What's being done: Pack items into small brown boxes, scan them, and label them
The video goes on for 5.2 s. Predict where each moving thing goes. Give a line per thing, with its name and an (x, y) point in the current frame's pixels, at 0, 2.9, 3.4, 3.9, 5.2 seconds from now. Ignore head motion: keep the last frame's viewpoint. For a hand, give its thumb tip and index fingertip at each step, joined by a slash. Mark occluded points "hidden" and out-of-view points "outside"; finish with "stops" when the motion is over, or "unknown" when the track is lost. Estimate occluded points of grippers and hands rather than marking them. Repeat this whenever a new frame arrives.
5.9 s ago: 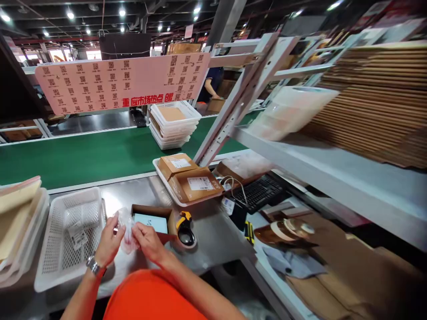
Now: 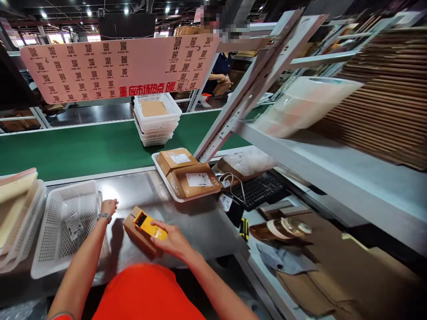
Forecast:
small brown cardboard box: (141, 234) (146, 213) stops
yellow and black tape dispenser: (149, 227) (187, 233) stops
white shipping label: (74, 227) hidden (82, 232) (105, 225) (149, 227)
right hand: (151, 238)/(148, 224) (138, 222)/(146, 210) (145, 218)/(144, 207) (123, 211)/(127, 201) (171, 254)/(165, 252)

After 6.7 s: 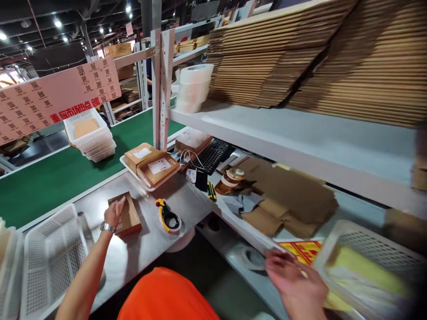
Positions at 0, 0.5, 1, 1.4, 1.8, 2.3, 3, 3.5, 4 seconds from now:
small brown cardboard box: (126, 215) (126, 215) (126, 215) (120, 223) (116, 226) (112, 226) (112, 229) (115, 229) (116, 228)
white shipping label: (120, 205) (123, 212) (120, 213) (117, 223) (114, 227) (114, 227) (112, 220) (116, 226) (115, 231)
left hand: (117, 203)/(120, 206) (124, 215)/(128, 220) (118, 221)/(123, 223) (113, 232)/(116, 230) (107, 236)/(111, 234) (104, 228)/(109, 229) (111, 234)/(115, 228) (122, 248)/(121, 233) (124, 255)/(121, 235)

